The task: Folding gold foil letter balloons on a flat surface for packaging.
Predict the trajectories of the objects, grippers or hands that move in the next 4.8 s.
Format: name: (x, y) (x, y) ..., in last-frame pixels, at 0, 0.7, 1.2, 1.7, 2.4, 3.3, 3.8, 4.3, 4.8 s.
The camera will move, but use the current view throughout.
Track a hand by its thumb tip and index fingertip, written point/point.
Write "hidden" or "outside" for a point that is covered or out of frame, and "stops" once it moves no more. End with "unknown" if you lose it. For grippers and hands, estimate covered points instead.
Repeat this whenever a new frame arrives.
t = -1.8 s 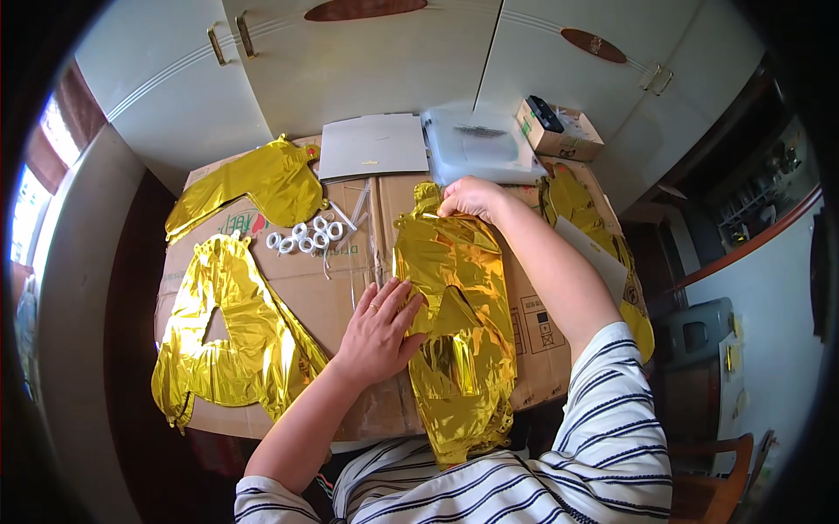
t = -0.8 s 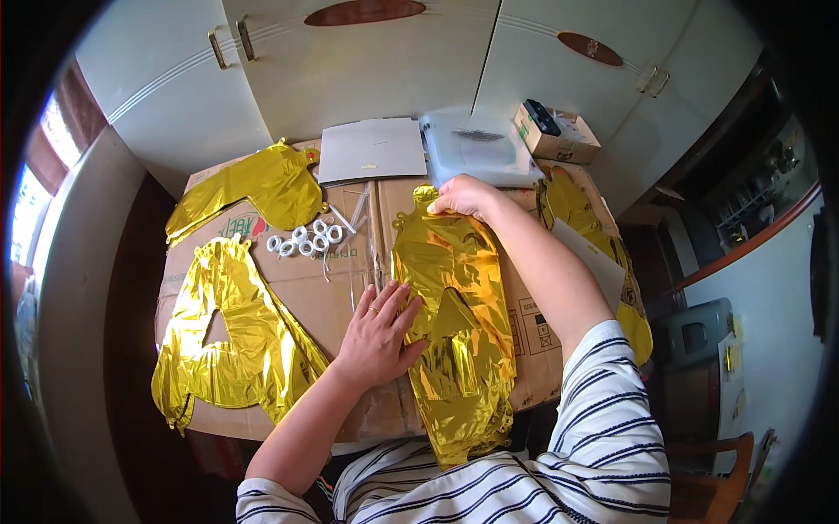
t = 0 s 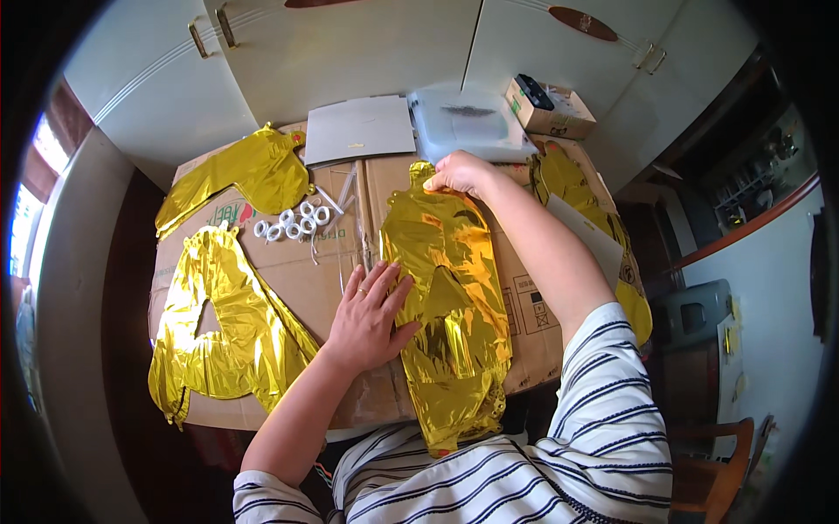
left hand: (414, 324)/(410, 277) (415, 322)/(410, 275) (405, 319)/(401, 269) (403, 314)/(404, 278) (399, 333)/(407, 275) (392, 301)/(387, 250) (442, 322)/(423, 260) stops
right hand: (424, 189)/(434, 187) (459, 326)/(461, 275) unknown

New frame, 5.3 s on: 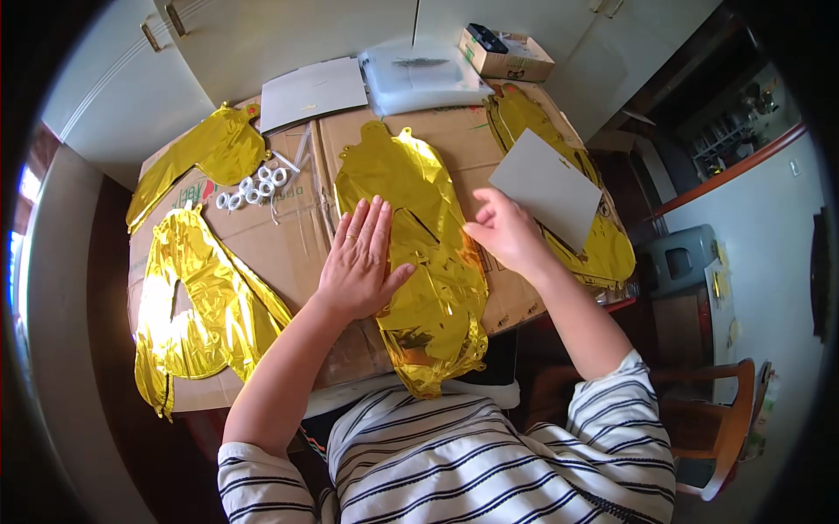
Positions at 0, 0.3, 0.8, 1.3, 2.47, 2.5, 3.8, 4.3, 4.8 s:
gold foil letter A balloon: (416, 242) (418, 242) (418, 243) (416, 245) (414, 273) (415, 271) (418, 276) (419, 275) (416, 249)
right hand: (470, 228)/(480, 192) (461, 238)/(463, 220) (467, 233)/(469, 213) (471, 265)/(471, 242) (474, 273)/(462, 249) (473, 273)/(460, 249) (474, 270)/(464, 246) (481, 303)/(474, 280) (472, 289)/(463, 274)

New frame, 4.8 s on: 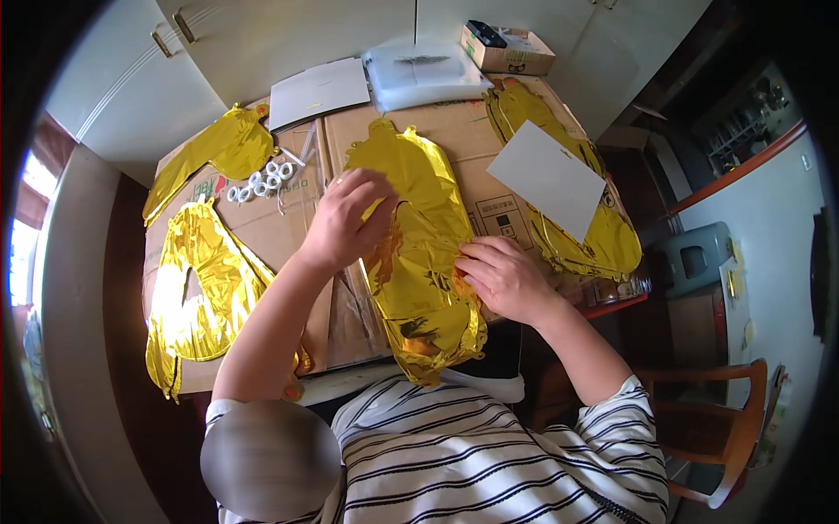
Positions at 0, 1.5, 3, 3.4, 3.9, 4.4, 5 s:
gold foil letter A balloon: (414, 238) (425, 279) stops
left hand: (387, 205)/(389, 193) (403, 350)/(394, 332) (396, 348)/(395, 335) (396, 346)/(400, 333) (393, 345)/(399, 338) stops
right hand: (470, 278)/(461, 262) (490, 316)/(482, 292) (487, 316)/(479, 299) (482, 324)/(478, 302) stops

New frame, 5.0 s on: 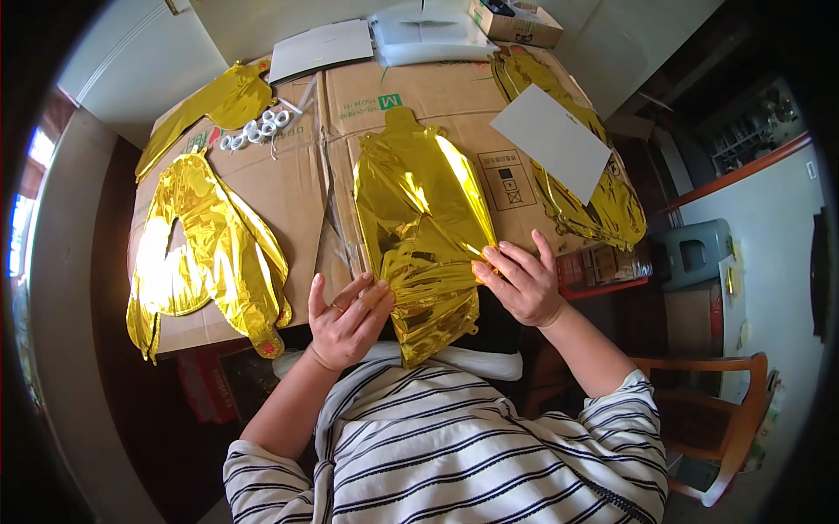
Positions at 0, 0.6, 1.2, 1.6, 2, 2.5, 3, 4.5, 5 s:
gold foil letter A balloon: (425, 233) (426, 235) (428, 238) (440, 237) (438, 203) (432, 94) (426, 196) (435, 194) (432, 203)
left hand: (383, 302)/(388, 297) (381, 303)/(387, 296) (378, 302)/(387, 297) (374, 284)/(381, 275) (383, 237)/(353, 163) (347, 124)/(354, 115) (365, 268)/(380, 240) (423, 259)/(423, 199) (366, 264)/(355, 257)
right hand: (483, 279)/(478, 265) (487, 278)/(482, 270) (490, 280)/(488, 274) (501, 254)/(500, 248) (498, 179)/(502, 172) (528, 125)/(515, 114) (495, 255)/(485, 244) (502, 250)/(508, 260) (504, 255)/(511, 264)

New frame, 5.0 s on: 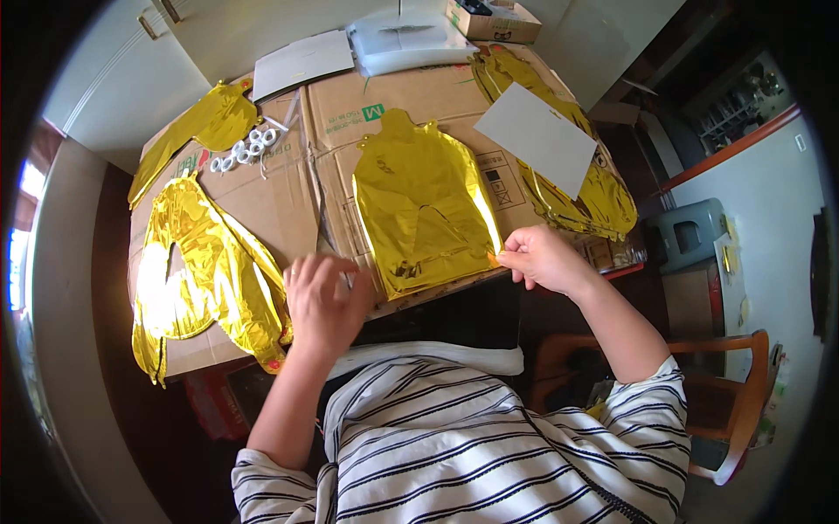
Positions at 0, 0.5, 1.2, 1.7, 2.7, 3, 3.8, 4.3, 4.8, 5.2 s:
left hand: (362, 275)/(352, 269) (440, 306)/(419, 237) unknown
right hand: (497, 255)/(505, 263) (496, 256)/(503, 263) (491, 268)/(499, 241) (457, 317)/(450, 278) (474, 313)/(484, 273) (471, 308)/(479, 272) (497, 255)/(496, 259) (498, 262)/(502, 262) (497, 259)/(503, 259) (493, 257)/(500, 259)

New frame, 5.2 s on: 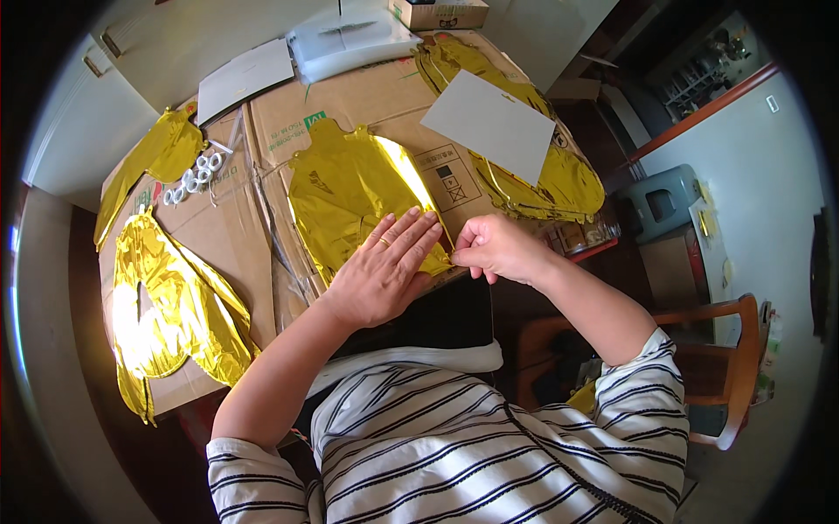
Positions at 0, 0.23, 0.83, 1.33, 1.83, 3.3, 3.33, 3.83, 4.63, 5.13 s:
gold foil letter A balloon: (363, 204) (362, 205) (364, 204) (364, 204) (363, 204) (374, 225) (376, 225) (362, 215) stops
right hand: (453, 257)/(461, 257) (451, 261)/(456, 259) (457, 257)/(461, 262) (456, 257)/(464, 253) (442, 307)/(439, 274) (447, 305)/(439, 276) (448, 305)/(440, 276) (424, 310)/(416, 281) (381, 328)/(361, 302) (379, 330)/(354, 307)

